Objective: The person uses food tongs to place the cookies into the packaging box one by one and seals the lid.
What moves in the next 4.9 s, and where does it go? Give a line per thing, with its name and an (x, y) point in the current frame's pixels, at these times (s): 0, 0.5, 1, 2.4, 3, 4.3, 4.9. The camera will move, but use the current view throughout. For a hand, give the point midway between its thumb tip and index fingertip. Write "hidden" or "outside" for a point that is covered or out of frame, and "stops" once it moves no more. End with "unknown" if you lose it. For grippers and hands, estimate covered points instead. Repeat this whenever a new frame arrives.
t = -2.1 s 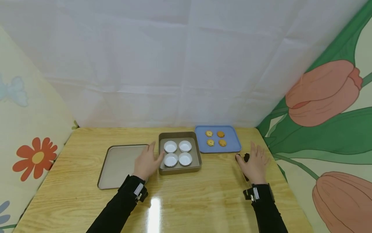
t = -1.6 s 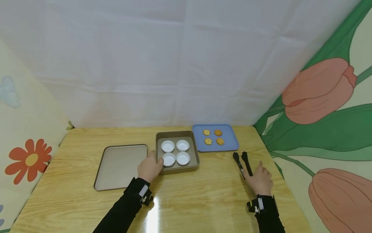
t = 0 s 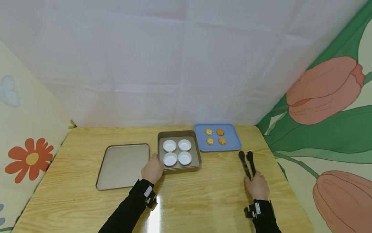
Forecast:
black food tongs: (251, 171) (248, 156) (232, 147) (230, 144) (225, 136) (193, 146) (193, 146)
golden flower-shaped cookie: (222, 141) (222, 141) (222, 141) (222, 140) (217, 129) (185, 142) (186, 143)
right hand: (248, 176) (245, 159) (231, 152) (229, 152) (224, 143) (193, 152) (193, 149)

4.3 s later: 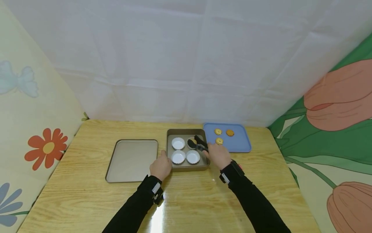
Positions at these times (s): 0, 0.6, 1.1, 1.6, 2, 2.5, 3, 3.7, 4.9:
black food tongs: (202, 146) (202, 146) (203, 147) (213, 136) (236, 128) (241, 133) (239, 136) (237, 135) (240, 130)
right hand: (202, 152) (202, 148) (203, 150) (212, 138) (234, 133) (240, 140) (238, 145) (236, 143) (239, 138)

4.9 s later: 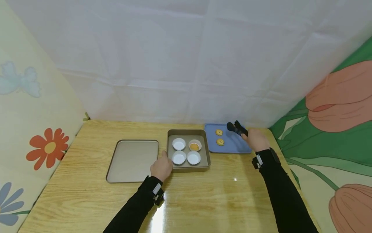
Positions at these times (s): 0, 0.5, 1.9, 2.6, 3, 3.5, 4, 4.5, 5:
black food tongs: (241, 131) (217, 143) (207, 157) (210, 149) (227, 129) (228, 133) stops
round orange-brown cookie: (233, 126) (203, 135) (197, 155) stops
right hand: (240, 139) (218, 148) (209, 163) (210, 152) (225, 132) (227, 136) stops

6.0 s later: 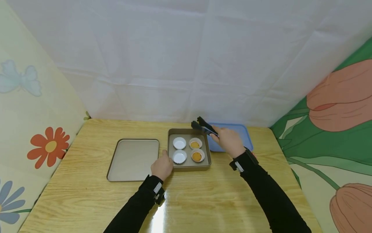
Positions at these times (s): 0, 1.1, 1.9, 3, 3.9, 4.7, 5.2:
black food tongs: (209, 129) (190, 143) (191, 144) (225, 133) (230, 144) stops
yellow swirl cookie: (197, 124) (180, 141) (179, 144) stops
right hand: (207, 132) (188, 145) (189, 144) (223, 135) (228, 146) stops

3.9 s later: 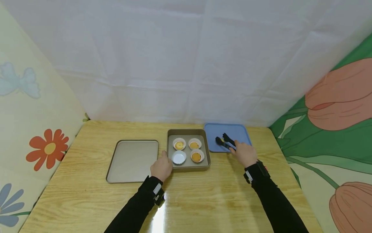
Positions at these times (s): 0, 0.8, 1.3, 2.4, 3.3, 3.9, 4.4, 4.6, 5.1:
black food tongs: (229, 144) (229, 144) (229, 143) (219, 135) (193, 155) (191, 158) (191, 158) (191, 158) (198, 154)
yellow swirl cookie: (220, 141) (222, 140) (222, 140) (207, 128) (181, 151) (180, 155) (181, 157) stops
right hand: (227, 146) (228, 148) (229, 149) (217, 138) (192, 157) (189, 160) (190, 160) (190, 159) (196, 155)

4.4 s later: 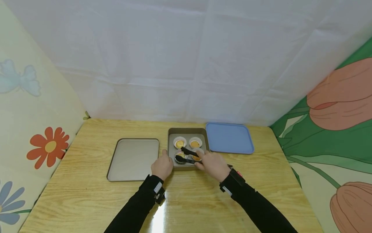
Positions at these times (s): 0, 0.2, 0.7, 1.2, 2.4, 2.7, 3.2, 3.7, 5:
black food tongs: (192, 157) (192, 157) (198, 153) (222, 142) (273, 171) (276, 174) (275, 176) stops
right hand: (190, 159) (190, 158) (196, 154) (219, 145) (272, 172) (275, 176) (274, 178) stops

